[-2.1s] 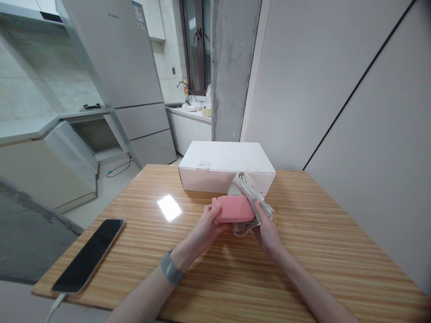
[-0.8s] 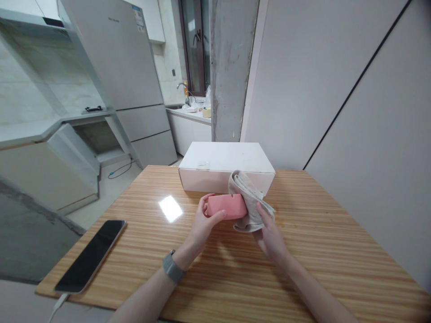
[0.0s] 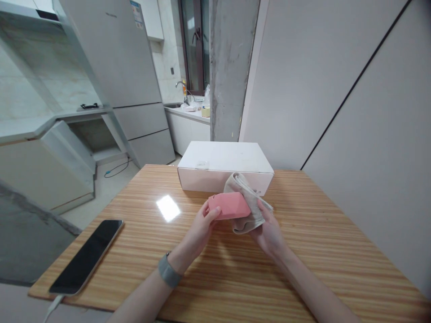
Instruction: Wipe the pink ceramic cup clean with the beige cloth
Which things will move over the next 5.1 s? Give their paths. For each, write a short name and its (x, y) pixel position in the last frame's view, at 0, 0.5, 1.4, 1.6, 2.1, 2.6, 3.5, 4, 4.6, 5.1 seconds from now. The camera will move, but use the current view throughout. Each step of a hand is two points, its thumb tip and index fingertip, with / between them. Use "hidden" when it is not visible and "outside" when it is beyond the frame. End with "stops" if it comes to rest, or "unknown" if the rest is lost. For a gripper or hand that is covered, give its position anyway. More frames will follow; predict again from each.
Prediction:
left hand: (222, 206)/(224, 197) (217, 203)/(217, 195) (220, 206)/(215, 196) (218, 202)/(222, 195) (216, 202)/(225, 198) (216, 203)/(215, 194) (219, 206)/(216, 196) (219, 208)/(221, 198) (220, 204)/(217, 196) (221, 210)/(224, 199)
right hand: (258, 198)/(246, 197) (251, 203)/(245, 199) (249, 210)/(244, 203) (254, 201)/(248, 198) (254, 202)/(244, 196) (254, 203)/(246, 198) (244, 219)/(240, 208) (254, 200)/(244, 195) (253, 204)/(246, 198) (254, 200)/(241, 195)

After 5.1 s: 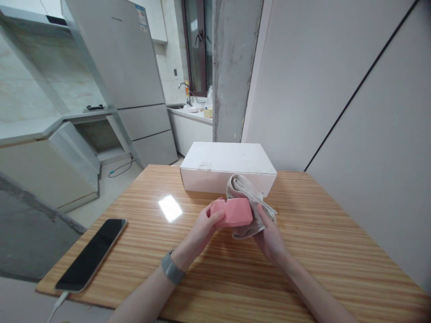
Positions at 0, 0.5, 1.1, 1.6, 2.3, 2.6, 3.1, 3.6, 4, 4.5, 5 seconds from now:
pink ceramic cup: (232, 212) (232, 211) (232, 212) (234, 211) (236, 225) (225, 209) (230, 211) (227, 209) (230, 210) stops
beige cloth: (252, 203) (254, 201) (252, 201) (254, 202) (256, 203) (249, 206) (248, 208) stops
left hand: (223, 211)/(226, 200) (223, 207)/(218, 194) (228, 209)/(217, 196) (223, 205)/(224, 200) (217, 207)/(236, 214) (214, 203)/(228, 201) (216, 200)/(230, 202) (218, 204)/(223, 200) (227, 212)/(219, 198) (231, 215)/(219, 195) (239, 231)/(218, 192)

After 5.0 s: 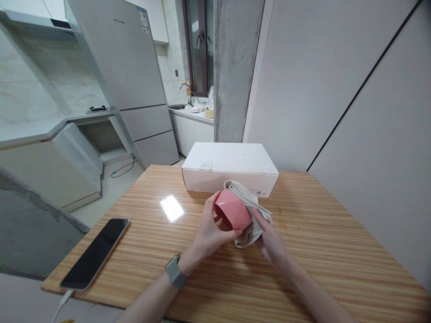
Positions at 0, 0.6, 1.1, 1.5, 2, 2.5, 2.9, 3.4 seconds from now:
left hand: (241, 231)/(219, 192) (233, 215)/(217, 192) (240, 227)/(222, 194) (237, 221)/(220, 192) (243, 231)/(215, 191) (247, 233)/(221, 195) (229, 213)/(219, 194) (239, 228)/(223, 193)

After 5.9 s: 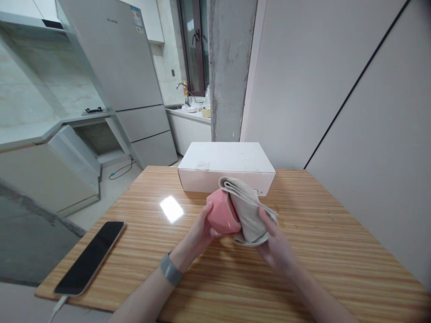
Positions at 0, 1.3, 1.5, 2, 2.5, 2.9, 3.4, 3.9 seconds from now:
pink ceramic cup: (223, 213) (225, 212) (222, 206) (212, 201) (239, 215) (285, 213) (292, 214) (289, 216)
beige cloth: hidden (244, 212) (246, 213) (264, 229) (318, 282) (329, 284) stops
left hand: (213, 202)/(227, 202) (222, 206)/(219, 197) (228, 216)/(212, 187) (219, 211)/(197, 184) (248, 227)/(229, 190) (300, 230)/(284, 189) (307, 229)/(291, 193) (273, 218)/(275, 215)

